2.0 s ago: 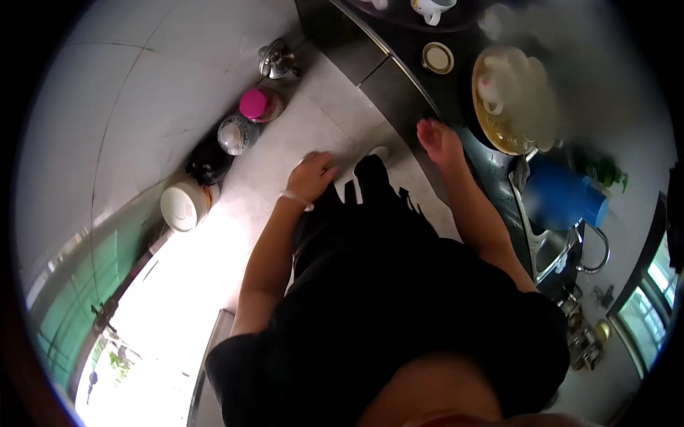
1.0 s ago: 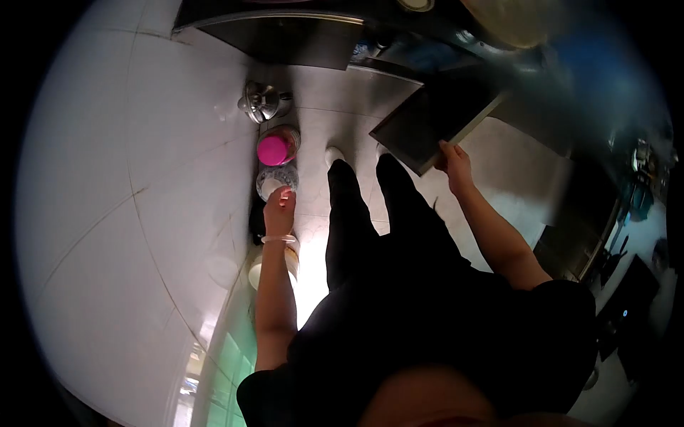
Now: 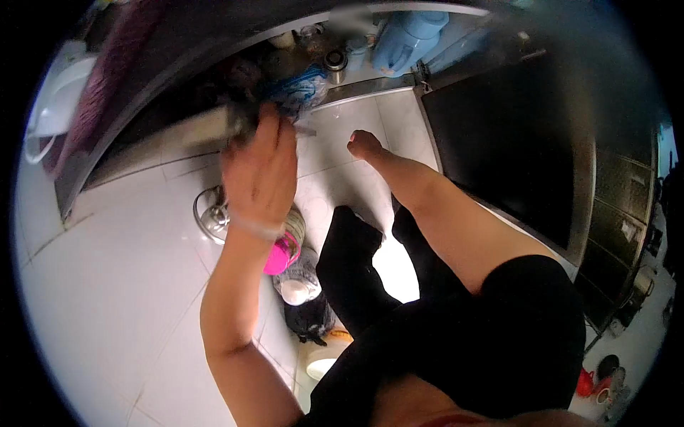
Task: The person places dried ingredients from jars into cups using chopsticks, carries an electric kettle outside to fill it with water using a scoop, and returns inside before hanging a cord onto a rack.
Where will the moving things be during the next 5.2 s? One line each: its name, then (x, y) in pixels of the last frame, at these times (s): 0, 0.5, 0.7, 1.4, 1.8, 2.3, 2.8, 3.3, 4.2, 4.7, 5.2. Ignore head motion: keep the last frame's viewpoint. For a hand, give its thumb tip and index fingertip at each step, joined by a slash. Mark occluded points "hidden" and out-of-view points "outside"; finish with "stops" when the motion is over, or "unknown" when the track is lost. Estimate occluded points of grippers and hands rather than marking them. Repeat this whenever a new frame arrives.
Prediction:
dark cabinet door with metal trim: (187, 144) (226, 199) (225, 207) (211, 196) (205, 191) (205, 182) (203, 171) (203, 140) (187, 119) (175, 134) (175, 134)
clear and blue plastic bag: (297, 90) (297, 90) (297, 90) (269, 86) (304, 39) (330, 24) (339, 19) (330, 33) (330, 33) hidden hidden
left hand: (279, 140)/(277, 122) (281, 207)/(279, 204) (282, 209)/(282, 207) (279, 198)/(281, 200) (275, 191)/(276, 191) (274, 173)/(275, 172) (279, 159)/(278, 157) (287, 133)/(284, 125) (267, 82)/(271, 67) (355, 234)/(347, 222) (378, 331)/(364, 318)
right hand: (350, 147)/(351, 144) (310, 134)/(307, 129) (299, 128)/(300, 120) (273, 78)/(271, 77) outside outside outside (353, 12)/(346, 12) (349, 148)/(348, 149) (400, 201)/(398, 203) (577, 226)/(579, 209)

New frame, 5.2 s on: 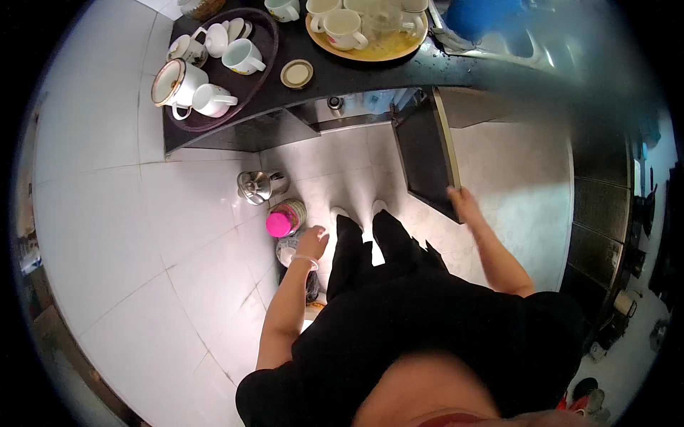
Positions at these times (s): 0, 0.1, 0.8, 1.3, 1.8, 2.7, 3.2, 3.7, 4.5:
dark cabinet door with metal trim: (427, 149) (427, 148) (350, 116) (372, 109) (372, 109) (372, 109) hidden hidden hidden
chrome faucet lever: hidden hidden hidden hidden (544, 12) (544, 12) (550, 14) (566, 25) (549, 18)
left hand: (328, 237)/(323, 231) (335, 232)/(330, 226) (315, 137)/(315, 132) (298, 124)/(300, 118) (306, 129)/(309, 127) (564, 45)/(564, 45) (556, 17)/(551, 14) (570, 42)/(566, 38) (544, 15)/(543, 17)
right hand: (450, 191)/(461, 185) (435, 200)/(450, 189) (387, 176)/(388, 175) (435, 210)/(432, 212) (501, 219)/(498, 224) (533, 236)/(533, 240) (578, 179)/(574, 180) (585, 165)/(583, 166) (582, 176)/(581, 180)

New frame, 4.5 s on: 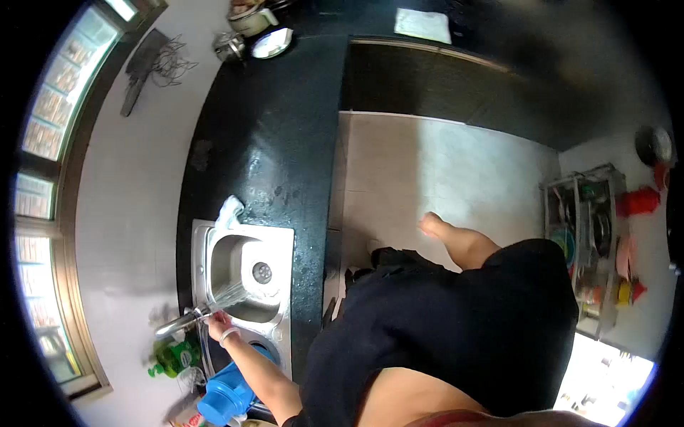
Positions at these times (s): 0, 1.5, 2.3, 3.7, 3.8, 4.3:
left hand: (208, 311)/(211, 310) (258, 295)/(259, 303) (235, 387)/(238, 386) (239, 390)/(244, 386) (245, 392)/(251, 398) (272, 368)/(264, 372)
right hand: (418, 228)/(422, 230) (372, 230)/(373, 231) (368, 212)/(368, 215) (373, 231)/(377, 231) (355, 246)/(361, 248) (400, 223)/(400, 222)

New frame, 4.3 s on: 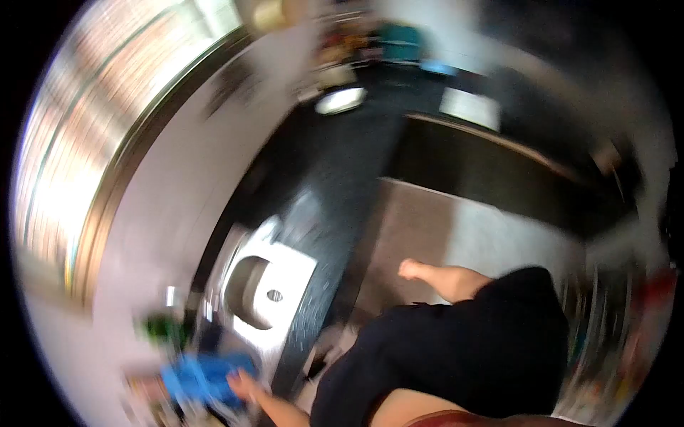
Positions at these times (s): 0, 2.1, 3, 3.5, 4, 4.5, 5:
beige soy milk maker: (607, 158) (607, 158) (607, 158) (586, 123) (588, 120) (585, 113) (584, 110)
left hand: (247, 374)/(239, 376) (576, 208)/(578, 203) (583, 167)/(580, 165) (580, 128)/(579, 135) (580, 120)/(583, 134) (574, 108)/(575, 114) (581, 108)/(576, 111)
right hand: (405, 276)/(405, 276) (575, 299)/(572, 299) (613, 177)/(612, 178) (603, 131)/(604, 127) (601, 130)/(600, 127) (588, 124)/(588, 125) (588, 122)/(587, 121)

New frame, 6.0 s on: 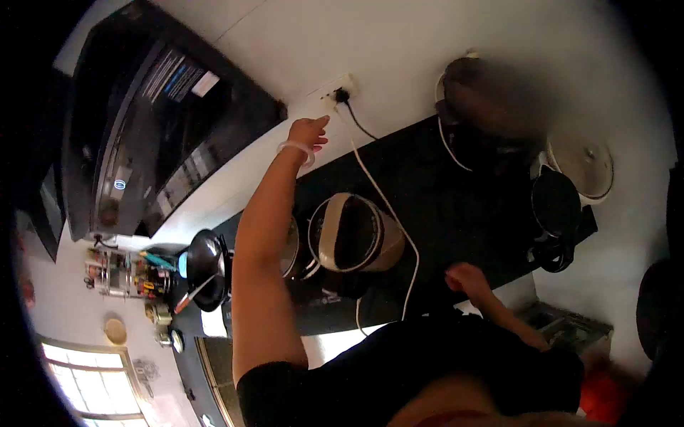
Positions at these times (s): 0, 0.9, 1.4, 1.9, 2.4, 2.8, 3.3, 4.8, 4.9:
white power cord with plug: (393, 213) (388, 203) (391, 203) (387, 202) (393, 204) (393, 201) (405, 228) (410, 347) (410, 347)
black electric kettle: (556, 213) (556, 213) (556, 213) (556, 213) (556, 213) (556, 213) (556, 213) outside outside
left hand: (326, 119)/(322, 128) (329, 97)/(330, 108) (336, 102)/(331, 112) (330, 106)/(319, 111) (331, 93)/(332, 102) (335, 98)/(330, 106) (309, 156)/(310, 156) (443, 273)/(436, 260) (454, 299)/(451, 287)
right hand: (453, 271)/(451, 276) (476, 312)/(477, 306) (476, 315)/(476, 307) (472, 309)/(472, 303) (471, 308)/(473, 302) (472, 307)/(472, 303) (486, 307)/(485, 304) outside outside

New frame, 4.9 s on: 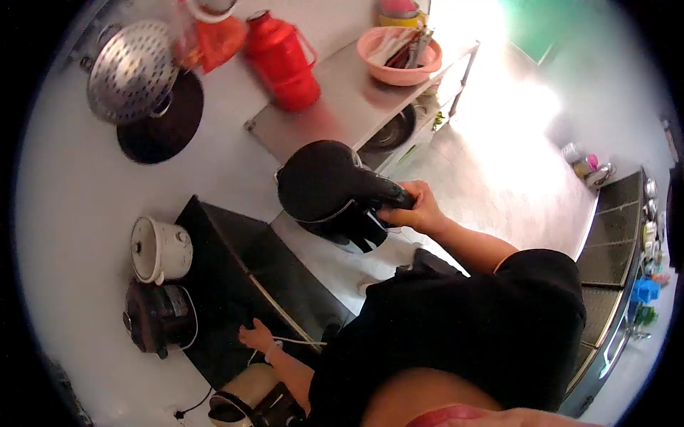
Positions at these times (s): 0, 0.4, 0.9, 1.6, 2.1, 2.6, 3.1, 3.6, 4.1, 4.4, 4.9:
black electric kettle: (331, 192) (506, 126) (553, 104) (535, 32) (494, 0) outside outside outside outside outside outside
left hand: (254, 318)/(250, 323) (493, 173)/(486, 165) (548, 120)/(546, 121) (533, 44)/(533, 48) (500, 13)/(497, 12) outside outside outside outside outside outside
right hand: (382, 217)/(382, 208) (510, 162)/(513, 162) (545, 127)/(544, 121) (557, 93)/(557, 96) (522, 47)/(522, 50) (516, 53)/(516, 54) outside outside outside outside outside

